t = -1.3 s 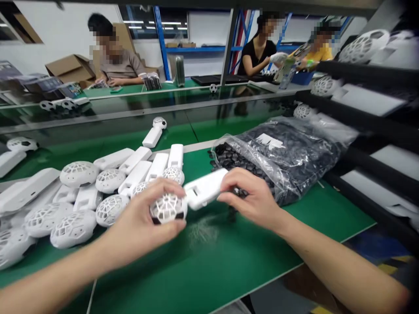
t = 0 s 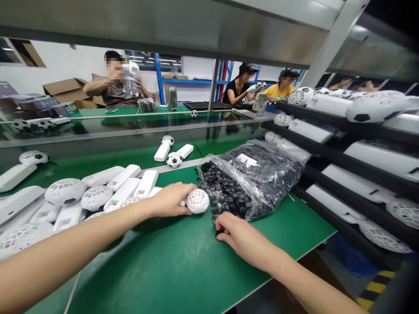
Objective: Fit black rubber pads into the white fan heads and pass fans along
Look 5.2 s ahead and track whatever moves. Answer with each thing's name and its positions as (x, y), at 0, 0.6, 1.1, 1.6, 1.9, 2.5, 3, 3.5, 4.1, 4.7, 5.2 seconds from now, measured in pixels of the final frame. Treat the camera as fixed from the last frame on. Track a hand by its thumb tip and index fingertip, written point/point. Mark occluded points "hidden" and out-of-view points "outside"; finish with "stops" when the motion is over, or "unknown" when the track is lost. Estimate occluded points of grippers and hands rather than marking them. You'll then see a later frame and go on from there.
white soccer-ball handheld fan: (193, 201) (171, 244) (170, 245) (172, 244) (188, 271) (183, 236) (181, 228) (180, 228) stops
small black rubber pad: hidden hidden hidden hidden (214, 221) (217, 221) (213, 223) (189, 256) (185, 257) (186, 256) (187, 254)
left hand: (194, 214)/(199, 195) (178, 252)/(184, 210) (183, 255)/(187, 216) (185, 253)/(190, 222) (183, 273)/(212, 255) (169, 237)/(201, 230) (169, 235)/(195, 220) (196, 264)/(196, 218) (195, 258)/(195, 221) stops
right hand: (222, 234)/(219, 235) (208, 248)/(202, 249) (192, 255)/(186, 255) (188, 249)/(194, 232) (220, 220)/(218, 219) (221, 221)/(217, 218) (221, 224)/(215, 223) (193, 252)/(189, 259) (190, 258)/(186, 259) (191, 250)/(190, 260) (190, 254)/(191, 229)

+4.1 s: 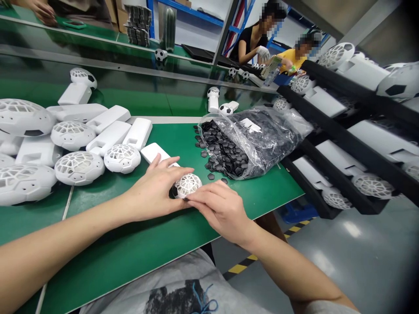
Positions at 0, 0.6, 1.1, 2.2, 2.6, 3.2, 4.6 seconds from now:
white soccer-ball handheld fan: (177, 176) (176, 178) (179, 178) (178, 177) (180, 175) (175, 173) (163, 173)
left hand: (193, 202)/(194, 173) (192, 203)/(193, 173) (194, 203)/(194, 175) (185, 208)/(193, 178) (189, 200)/(194, 187) (173, 199)/(185, 182) (166, 192)/(167, 176)
right hand: (192, 201)/(187, 202) (192, 195)/(190, 203) (190, 199)/(193, 177) (197, 196)/(193, 200) (189, 192)/(195, 192) (204, 167)/(203, 166) (166, 190)/(170, 187)

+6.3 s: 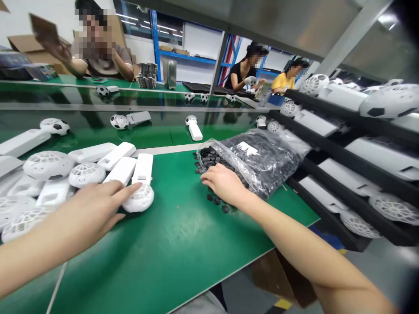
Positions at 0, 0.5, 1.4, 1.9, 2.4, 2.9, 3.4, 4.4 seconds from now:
small black rubber pad: hidden (202, 188) (180, 209) (180, 211) (172, 208) hidden hidden hidden
small black rubber pad: hidden hidden hidden hidden (201, 201) (187, 211) (185, 210) (173, 219)
right hand: (204, 181)/(203, 183) (206, 184)/(204, 184) (184, 212)/(189, 193) (200, 188)/(200, 187) (205, 202)/(198, 200) (191, 213)/(189, 212) (188, 208)/(195, 198) (199, 206)/(193, 208)

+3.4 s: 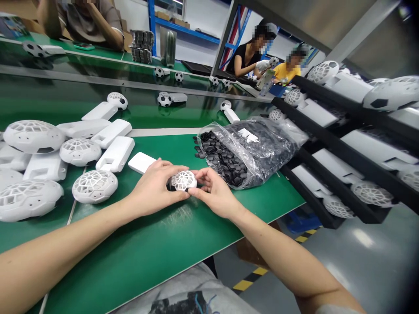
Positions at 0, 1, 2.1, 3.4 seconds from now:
small black rubber pad: (187, 190) (175, 199) hidden hidden
left hand: (189, 195)/(188, 171) (181, 207)/(193, 181) (188, 204)/(193, 183) (170, 195)/(180, 181)
right hand: (190, 188)/(197, 179) (201, 187)/(195, 188) (195, 196)/(194, 196) (205, 160)/(201, 159)

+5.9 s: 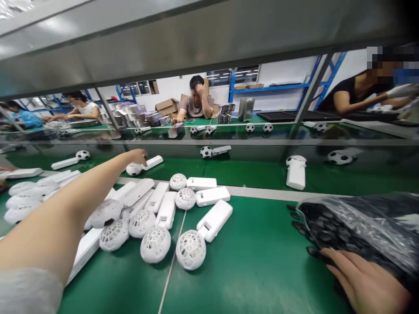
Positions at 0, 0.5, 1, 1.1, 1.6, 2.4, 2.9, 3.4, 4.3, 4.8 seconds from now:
white soccer-ball handheld fan: (143, 166) (177, 197) (259, 273) (279, 313) outside outside outside outside (276, 293) (275, 285)
small black rubber pad: hidden hidden hidden hidden outside outside outside outside outside (277, 312)
right hand: (328, 266)/(318, 252) (337, 260)/(318, 257) (313, 268)/(303, 260) (319, 272)/(311, 269) outside outside outside/(321, 310) outside/(320, 309) outside outside

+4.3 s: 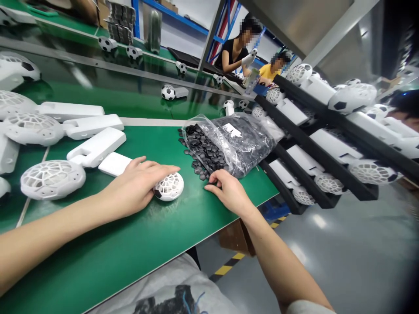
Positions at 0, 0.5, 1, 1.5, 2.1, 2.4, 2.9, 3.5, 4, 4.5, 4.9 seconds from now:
white soccer-ball handheld fan: (156, 180) (155, 176) (156, 173) (160, 171) (156, 174) stops
small black rubber pad: hidden (172, 193) (169, 193) (171, 193) (165, 194) (166, 196) (150, 197) (143, 195) (144, 195) hidden hidden
small black rubber pad: hidden hidden hidden hidden hidden hidden (201, 177) (171, 193) (168, 195) (160, 193) (160, 195)
left hand: (150, 184)/(178, 171) (165, 201)/(176, 168) (177, 199)/(176, 169) (176, 200)/(181, 176) (173, 198)/(179, 174) (172, 201)/(177, 173) (163, 200)/(172, 173) (149, 201)/(171, 177) (154, 203)/(171, 177) (162, 198)/(170, 183) (159, 199)/(170, 180)
right hand: (206, 186)/(208, 185) (177, 195)/(174, 199) (175, 192)/(176, 179) (174, 195)/(177, 176) (170, 194)/(170, 176) (194, 177)/(192, 176) (201, 179)/(200, 175) (176, 192)/(171, 193) (170, 194)/(169, 196) (160, 193)/(168, 191) (197, 172)/(193, 170)

